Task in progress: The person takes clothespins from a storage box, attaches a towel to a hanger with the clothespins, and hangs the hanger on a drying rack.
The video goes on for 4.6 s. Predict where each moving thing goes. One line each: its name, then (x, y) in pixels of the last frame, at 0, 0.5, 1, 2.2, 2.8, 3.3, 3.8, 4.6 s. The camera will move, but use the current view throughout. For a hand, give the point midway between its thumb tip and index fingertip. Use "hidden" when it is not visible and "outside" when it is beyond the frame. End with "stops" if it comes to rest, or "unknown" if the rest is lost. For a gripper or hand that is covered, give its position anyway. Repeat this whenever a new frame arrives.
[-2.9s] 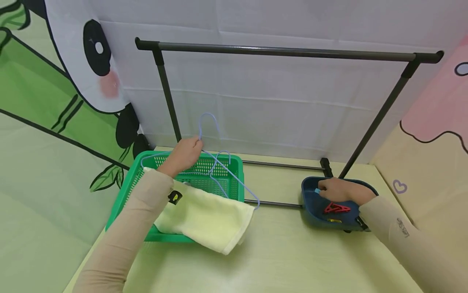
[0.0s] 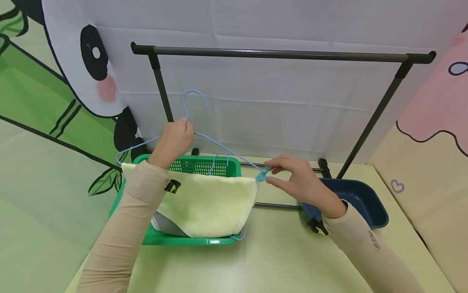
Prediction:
pale yellow towel: (194, 203) (194, 203) (193, 203) (193, 202) (195, 197) (196, 197) (192, 195) (206, 187)
light blue wire hanger: (195, 133) (197, 134) (195, 134) (197, 134) (197, 133) (194, 136) (190, 129) (194, 120)
light blue clothespin: (262, 175) (256, 175) (252, 177) (252, 180) (256, 174) (258, 167) (257, 164) (269, 146)
right hand: (259, 175) (253, 176) (248, 178) (246, 180) (250, 175) (255, 169) (275, 172) (316, 196)

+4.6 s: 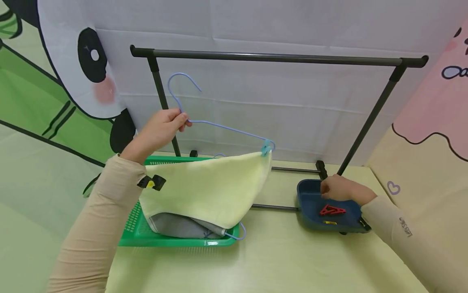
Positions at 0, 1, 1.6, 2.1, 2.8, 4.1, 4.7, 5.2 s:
pale yellow towel: (205, 189) (217, 180) (225, 175) (238, 173) (252, 175) (257, 179) (257, 173) (260, 171)
light blue wire hanger: (192, 122) (206, 120) (207, 110) (217, 110) (230, 121) (241, 131) (244, 133) (245, 133)
light blue clothespin: (266, 148) (277, 137) (283, 122) (291, 114) (301, 116) (302, 126) stops
red clothespin: (335, 210) (333, 208) (338, 209) (339, 206) (326, 190) (278, 190) (254, 193) (240, 200)
left hand: (181, 123) (199, 120) (198, 113) (206, 114) (220, 126) (233, 134) (236, 136) (238, 137)
right hand: (313, 197) (326, 212) (328, 211) (327, 204) (312, 191) (267, 191) (246, 195) (231, 204)

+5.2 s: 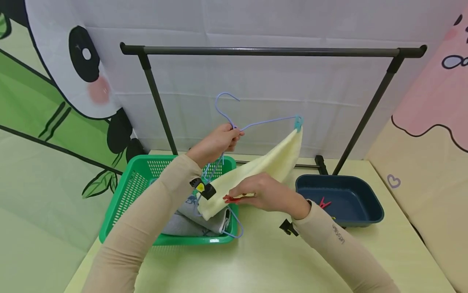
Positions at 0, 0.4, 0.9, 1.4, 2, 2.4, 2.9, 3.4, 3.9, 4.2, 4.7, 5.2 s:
pale yellow towel: (256, 168) (255, 169) (255, 171) (254, 172) (252, 172) (254, 173) (252, 173) (253, 167) (247, 179) (250, 179) (249, 181) (247, 182)
light blue wire hanger: (241, 130) (241, 129) (241, 129) (241, 128) (240, 128) (241, 128) (239, 127) (242, 127) (242, 128) (245, 130) (251, 133) (252, 135)
red clothespin: (231, 199) (222, 203) (217, 206) (213, 203) (210, 202) (211, 203) (215, 204) (212, 200) (209, 198) (205, 199) stops
left hand: (233, 134) (234, 132) (235, 131) (235, 131) (234, 130) (233, 130) (232, 129) (234, 130) (234, 131) (237, 133) (243, 137) (244, 139)
right hand: (227, 202) (219, 206) (213, 209) (209, 209) (208, 209) (208, 210) (208, 206) (226, 195) (247, 168) (256, 149) (262, 128) (260, 132)

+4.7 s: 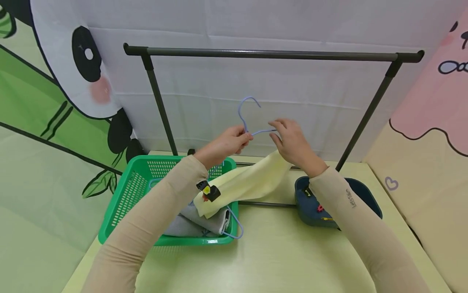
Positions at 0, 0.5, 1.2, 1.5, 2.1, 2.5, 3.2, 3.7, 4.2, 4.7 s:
pale yellow towel: (250, 181) (248, 183) (255, 177) (261, 171) (269, 159) (275, 156) (277, 160) (288, 162) (296, 161) (301, 161)
light blue wire hanger: (252, 134) (253, 136) (267, 118) (273, 107) (285, 93) (294, 86) (297, 96) (304, 96) (311, 97) (318, 97)
red clothespin: (205, 199) (206, 199) (221, 178) (225, 168) (237, 157) (246, 152) (252, 155) (261, 158) (270, 160) (276, 160)
left hand: (244, 138) (245, 140) (246, 141) (245, 135) (249, 126) (257, 119) (263, 125) (271, 128) (278, 129) (285, 129)
right hand: (263, 129) (261, 133) (278, 120) (284, 110) (296, 94) (302, 87) (303, 98) (310, 99) (318, 100) (325, 100)

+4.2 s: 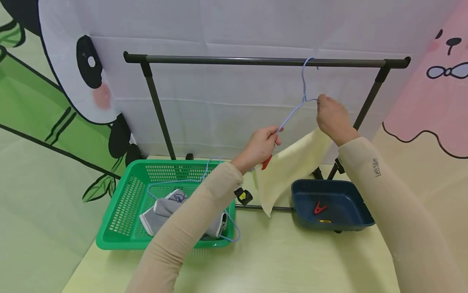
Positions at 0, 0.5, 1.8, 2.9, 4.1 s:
pale yellow towel: (292, 164) (297, 163) (309, 159) (316, 161) (312, 153)
light blue wire hanger: (305, 101) (312, 101) (325, 100) (341, 99) (334, 98)
red clothespin: (266, 162) (272, 163) (283, 162) (297, 161) (287, 151)
left hand: (274, 132) (280, 132) (292, 132) (306, 130) (267, 125)
right hand: (312, 104) (318, 104) (328, 102) (337, 99) (327, 115)

